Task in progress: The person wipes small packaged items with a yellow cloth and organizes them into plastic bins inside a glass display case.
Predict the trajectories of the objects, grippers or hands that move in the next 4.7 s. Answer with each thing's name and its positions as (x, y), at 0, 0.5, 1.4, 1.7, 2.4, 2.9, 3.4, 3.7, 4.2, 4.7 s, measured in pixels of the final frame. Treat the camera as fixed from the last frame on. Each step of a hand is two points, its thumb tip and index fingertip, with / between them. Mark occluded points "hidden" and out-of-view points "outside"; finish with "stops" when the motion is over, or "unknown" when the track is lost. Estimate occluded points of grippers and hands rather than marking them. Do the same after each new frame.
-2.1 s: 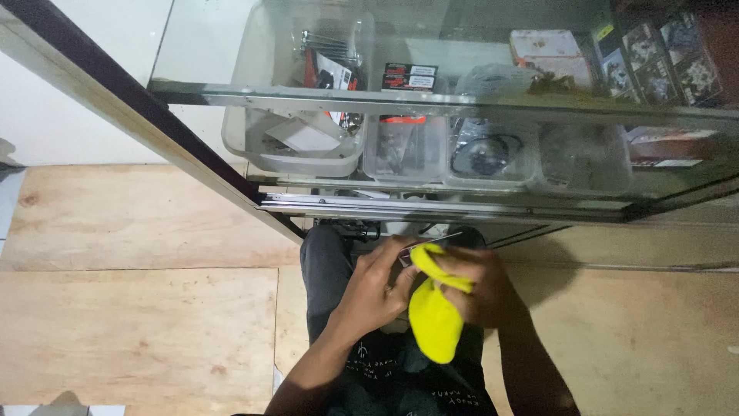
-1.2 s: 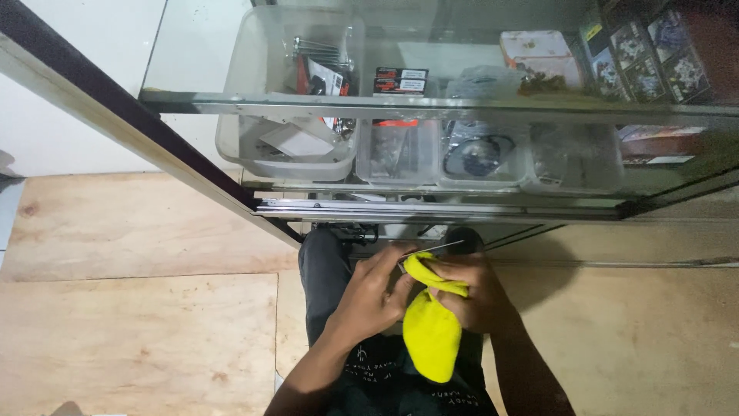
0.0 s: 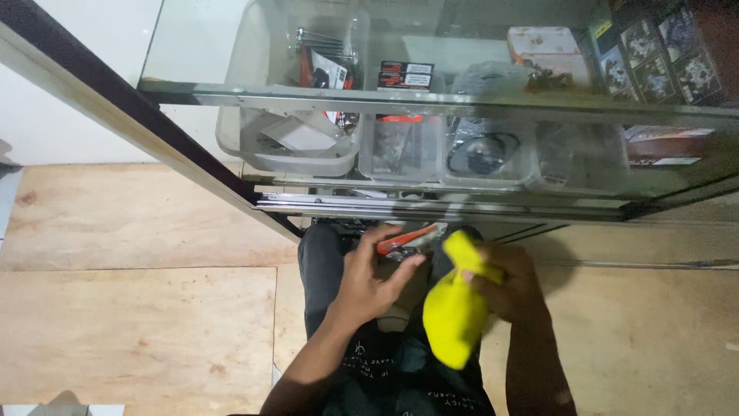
yellow cloth: (456, 303) (446, 323) (455, 315) (469, 288) (453, 304) (446, 305) (436, 273) (437, 270) (423, 272) (411, 278)
small orange, black and white package: (408, 243) (420, 257) (413, 260) (420, 262) (409, 251) (407, 253) (419, 246) (413, 260) (399, 247) (394, 243)
left hand: (422, 261)/(401, 231) (424, 279)/(423, 236) (423, 280)/(419, 233) (422, 286)/(423, 229) (420, 269)/(397, 215) (417, 272)/(403, 221) (408, 250)/(421, 236) (390, 238)/(425, 241) (363, 241)/(412, 212) (362, 241)/(402, 209)
right hand: (468, 276)/(469, 268) (438, 298)/(427, 288) (457, 288)/(446, 272) (480, 265)/(481, 250) (461, 284)/(459, 272) (448, 288)/(433, 271) (439, 258)/(447, 232) (441, 269)/(436, 240) (426, 291)/(424, 253) (413, 294)/(406, 266)

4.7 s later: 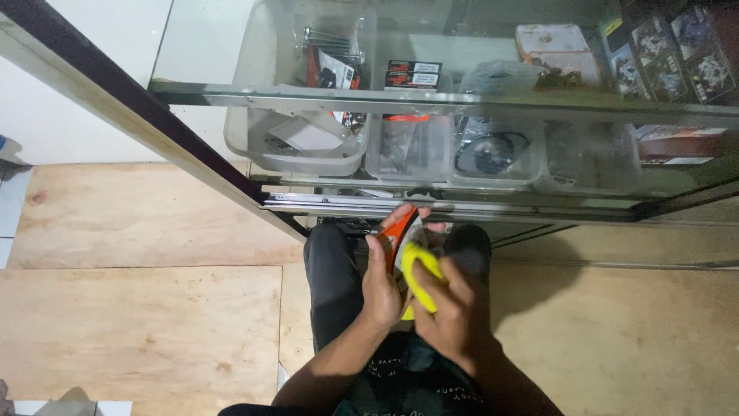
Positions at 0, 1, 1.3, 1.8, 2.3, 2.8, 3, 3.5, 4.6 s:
yellow cloth: (418, 275) (403, 304) (414, 270) (411, 305) (408, 273) (415, 311) (405, 314) (400, 304) (424, 302)
small orange, black and white package: (402, 240) (389, 245) (386, 255) (382, 260) (379, 260) (394, 265) (382, 263) (370, 257) (400, 254)
left hand: (369, 238)/(409, 206) (344, 239)/(392, 207) (346, 248)/(393, 217) (335, 251)/(386, 215) (347, 257)/(391, 219) (354, 252)/(408, 248) (339, 248)/(395, 220) (320, 250)/(369, 213) (377, 256)/(378, 213)
right hand: (419, 291)/(413, 264) (412, 315)/(399, 286) (421, 287)/(414, 249) (421, 317)/(408, 296) (408, 294)/(400, 261) (429, 301)/(421, 281) (417, 308)/(413, 261) (408, 321)/(397, 281) (438, 285)/(437, 269)

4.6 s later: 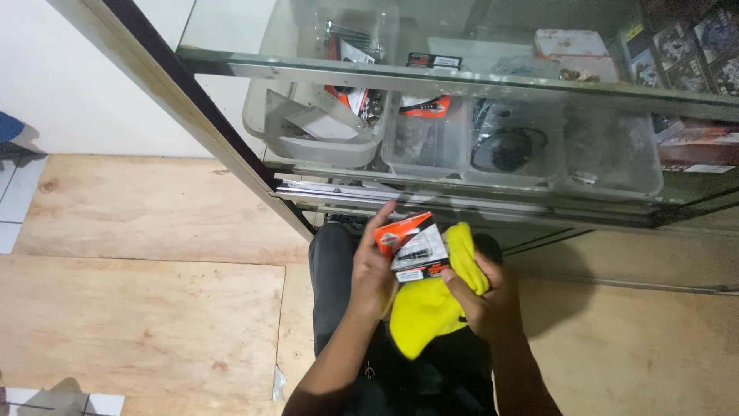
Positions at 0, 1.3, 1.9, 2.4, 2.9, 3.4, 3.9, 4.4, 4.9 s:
yellow cloth: (434, 298) (455, 304) (430, 307) (422, 290) (404, 315) (428, 283) (403, 309) (396, 293) (400, 302)
small orange, black and white package: (412, 247) (422, 251) (405, 258) (382, 248) (388, 246) (385, 249) (389, 246) (397, 249) (395, 250)
left hand: (391, 245)/(393, 205) (438, 273)/(428, 264) (366, 248)/(409, 225) (325, 247)/(390, 206) (316, 254)/(396, 203) (320, 246)/(395, 207) (329, 240)/(386, 201) (355, 236)/(398, 210) (350, 241)/(408, 217)
right hand: (449, 281)/(448, 266) (476, 278)/(468, 261) (442, 285)/(437, 269) (426, 294)/(423, 266) (416, 323)/(400, 297) (432, 299)/(428, 264) (411, 327)/(396, 297) (407, 316)/(391, 279) (412, 315)/(395, 283)

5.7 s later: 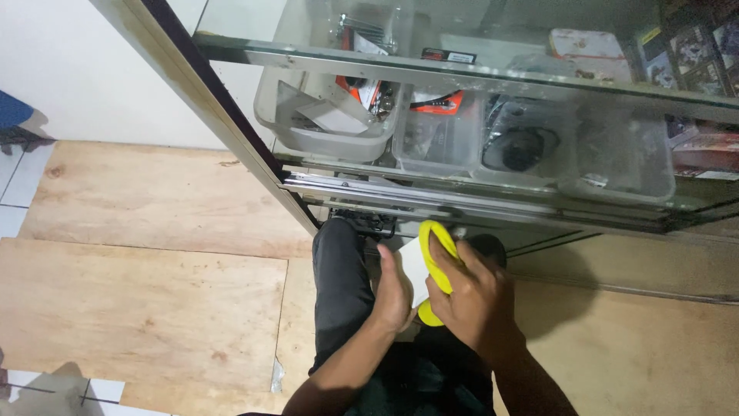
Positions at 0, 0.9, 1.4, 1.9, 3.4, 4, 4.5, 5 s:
yellow cloth: (435, 266) (429, 284) (410, 306) (434, 283) (439, 274) (451, 272) (431, 300) (465, 258)
small orange, black and white package: (417, 268) (396, 252) (392, 243) (396, 248) (409, 258) (421, 270) (428, 258) (427, 286)
left hand: (378, 252)/(429, 244) (341, 234)/(414, 213) (331, 230)/(404, 204) (341, 233)/(414, 208) (387, 282)/(430, 229) (419, 307)/(438, 240) (419, 332)/(437, 230) (408, 351)/(449, 253)
right hand: (436, 281)/(434, 237) (434, 302)/(428, 257) (417, 327)/(404, 284) (436, 291)/(433, 252) (452, 280)/(436, 236) (456, 290)/(453, 247) (435, 305)/(425, 284) (471, 266)/(468, 223)

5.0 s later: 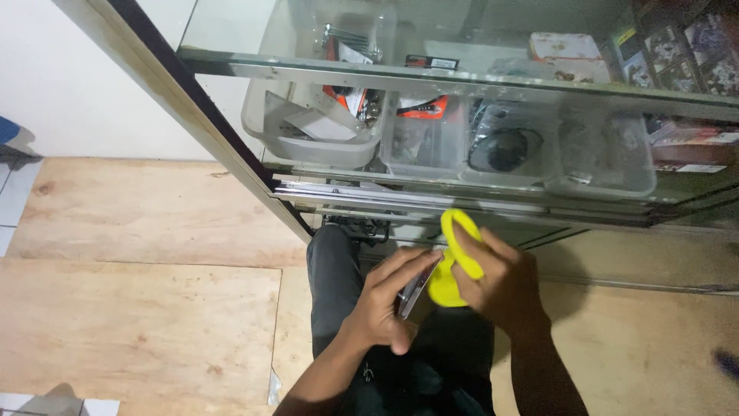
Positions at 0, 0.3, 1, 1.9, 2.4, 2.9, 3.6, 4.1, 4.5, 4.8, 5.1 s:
yellow cloth: (456, 259) (442, 295) (430, 295) (416, 316) (450, 283) (443, 273) (443, 280) (427, 310) (452, 343) (446, 326) (449, 295)
small orange, black and white package: (417, 288) (401, 261) (411, 261) (394, 249) (425, 259) (431, 250) (428, 254) (409, 246) (432, 276) (433, 267) (429, 250)
left hand: (399, 354)/(438, 255) (410, 261)/(410, 239) (422, 258)/(421, 250) (392, 239)/(398, 241) (432, 261)/(428, 246) (425, 252)/(431, 245) (425, 264)/(407, 265) (409, 259)/(385, 258) (412, 274)/(418, 288) (401, 260)/(401, 229) (422, 275)/(412, 231)
right hand: (462, 266)/(458, 224) (455, 281)/(448, 262) (441, 289)/(437, 266) (425, 276)/(422, 279) (451, 258)/(452, 256) (446, 259)/(449, 246) (450, 270)/(449, 264) (427, 295)/(430, 272) (460, 285)/(459, 288) (458, 290)/(449, 288) (463, 269)/(460, 268)

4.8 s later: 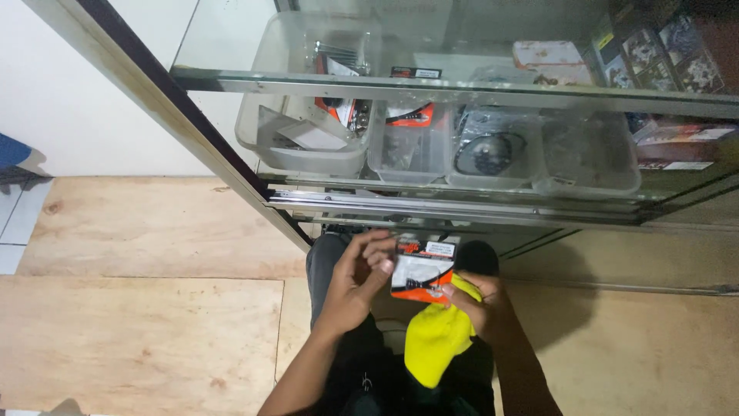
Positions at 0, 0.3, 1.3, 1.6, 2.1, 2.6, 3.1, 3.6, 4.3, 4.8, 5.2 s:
yellow cloth: (439, 330) (440, 299) (431, 282) (427, 278) (423, 281) (416, 292) (426, 284) (415, 312) (415, 283) (408, 276) (403, 288)
small orange, black and white package: (423, 272) (418, 256) (405, 245) (399, 241) (399, 245) (415, 243) (406, 252) (390, 250) (406, 249) (404, 243) (396, 240)
left hand: (389, 266)/(389, 235) (411, 280)/(400, 237) (416, 274)/(404, 244) (397, 269)/(397, 245) (390, 266)/(400, 248) (397, 277)/(406, 253) (392, 272)/(401, 255) (378, 265)/(387, 263) (392, 265)/(403, 260) (385, 251)/(398, 266) (376, 244)/(395, 258)
right hand: (450, 295)/(441, 293) (453, 274)/(450, 273) (433, 288)/(434, 267) (431, 286)/(431, 267) (424, 291)/(426, 269) (419, 308)/(411, 274) (433, 284)/(427, 254) (423, 302)/(415, 286) (420, 303)/(408, 265) (412, 295)/(399, 258) (403, 306)/(398, 281)

